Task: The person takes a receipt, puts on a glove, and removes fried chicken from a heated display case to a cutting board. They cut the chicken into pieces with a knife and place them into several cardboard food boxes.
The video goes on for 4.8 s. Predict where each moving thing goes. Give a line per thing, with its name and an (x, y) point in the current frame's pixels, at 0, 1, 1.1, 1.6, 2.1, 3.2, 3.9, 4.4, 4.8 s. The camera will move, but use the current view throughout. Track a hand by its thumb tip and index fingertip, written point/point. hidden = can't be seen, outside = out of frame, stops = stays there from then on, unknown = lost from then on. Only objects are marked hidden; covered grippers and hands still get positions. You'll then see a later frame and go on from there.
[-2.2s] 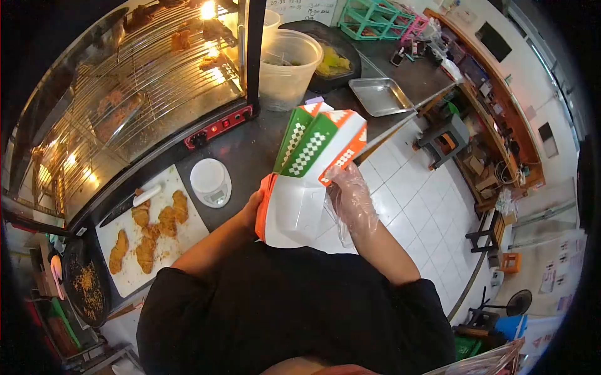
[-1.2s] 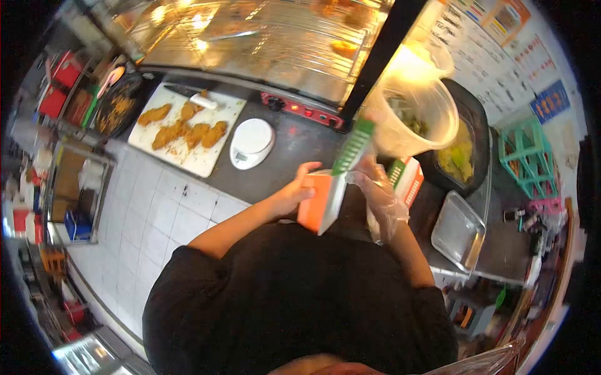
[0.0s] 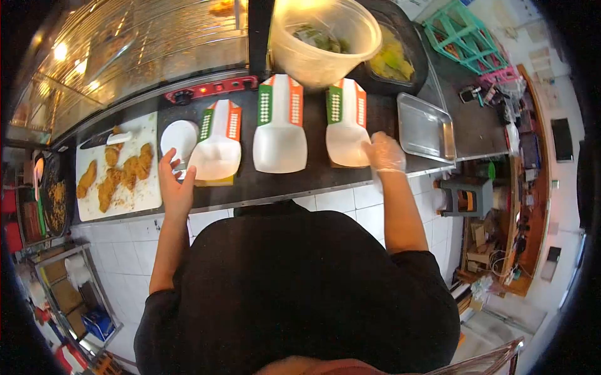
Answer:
green, orange and white cardboard food box: (347, 125) (351, 125) (349, 126) (360, 121) (387, 124) (366, 123) stops
sliced fried chicken portion: (137, 166) (137, 166) (137, 166) (137, 166) (137, 166) (137, 166) (135, 156) (190, 131) (208, 167)
left hand: (192, 168)/(174, 151) (339, 162)/(329, 137) (337, 162)/(327, 135) (339, 148)/(328, 136) (327, 188)/(330, 171) (127, 238)/(118, 227) (111, 222)/(106, 211) (181, 200)/(184, 184) (187, 209)/(191, 202)
right hand: (370, 142)/(377, 146) (363, 150)/(362, 144) (360, 147)/(358, 146) (376, 145)/(375, 145) (411, 136)/(413, 135) (122, 186)/(125, 152) (122, 164)/(127, 158) (156, 130)/(166, 115) (187, 176)/(185, 158)

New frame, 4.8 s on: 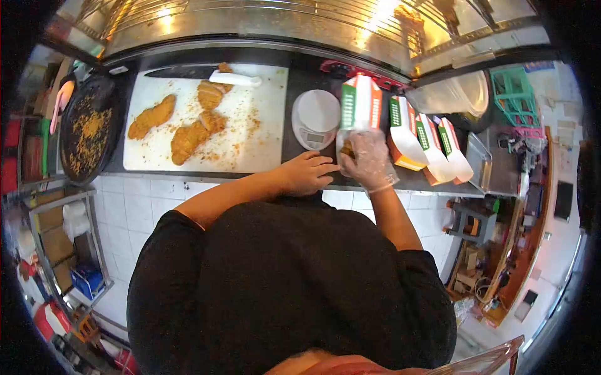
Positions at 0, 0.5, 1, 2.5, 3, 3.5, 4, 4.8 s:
sliced fried chicken portion: (195, 137) (195, 137) (176, 142) (409, 142) (401, 155) stops
white-handled kitchen knife: (204, 75) (204, 75) (204, 75) (204, 75) (204, 75) (202, 75) (186, 97) (186, 97)
left hand: (319, 185)/(329, 179) (157, 176)/(143, 168) (151, 211)/(137, 202) (184, 161)/(183, 146) (184, 163)/(180, 148) (158, 192)/(150, 182) (151, 193)/(144, 183) (164, 201)/(155, 189)
right hand: (346, 154)/(354, 137) (186, 150)/(194, 105) (172, 163)/(177, 126) (401, 135)/(404, 137) (401, 129)/(419, 113) (240, 89)/(242, 74) (194, 122)/(203, 101) (207, 97)/(209, 88)

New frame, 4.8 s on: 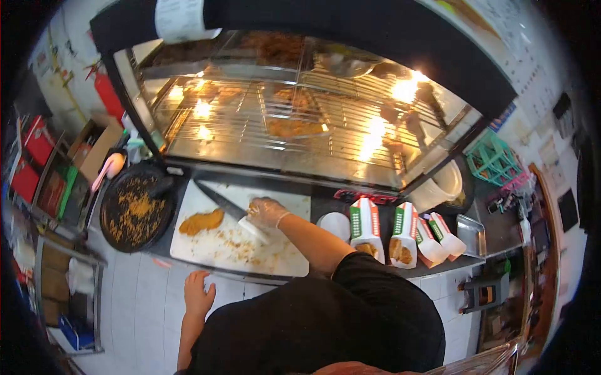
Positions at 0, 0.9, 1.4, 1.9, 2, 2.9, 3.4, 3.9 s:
sliced fried chicken portion: (257, 208) (426, 256) stops
long sliced fried chicken fillet: (202, 222) (202, 222) (202, 222) (202, 222) (202, 222) (185, 221) (407, 220) (449, 246)
left hand: (213, 287)/(207, 276) (351, 269)/(354, 258) (335, 276)/(336, 265) (226, 293)/(220, 282) (201, 297)/(194, 286) (154, 292)/(150, 285) (222, 270)/(220, 260) (337, 275)/(342, 264)
right hand: (254, 214)/(254, 207) (426, 261)/(424, 255) (434, 237)/(442, 226) (255, 243)/(263, 221) (211, 233)/(224, 210) (180, 225)/(187, 222) (409, 217)/(404, 209) (445, 248)/(448, 248)

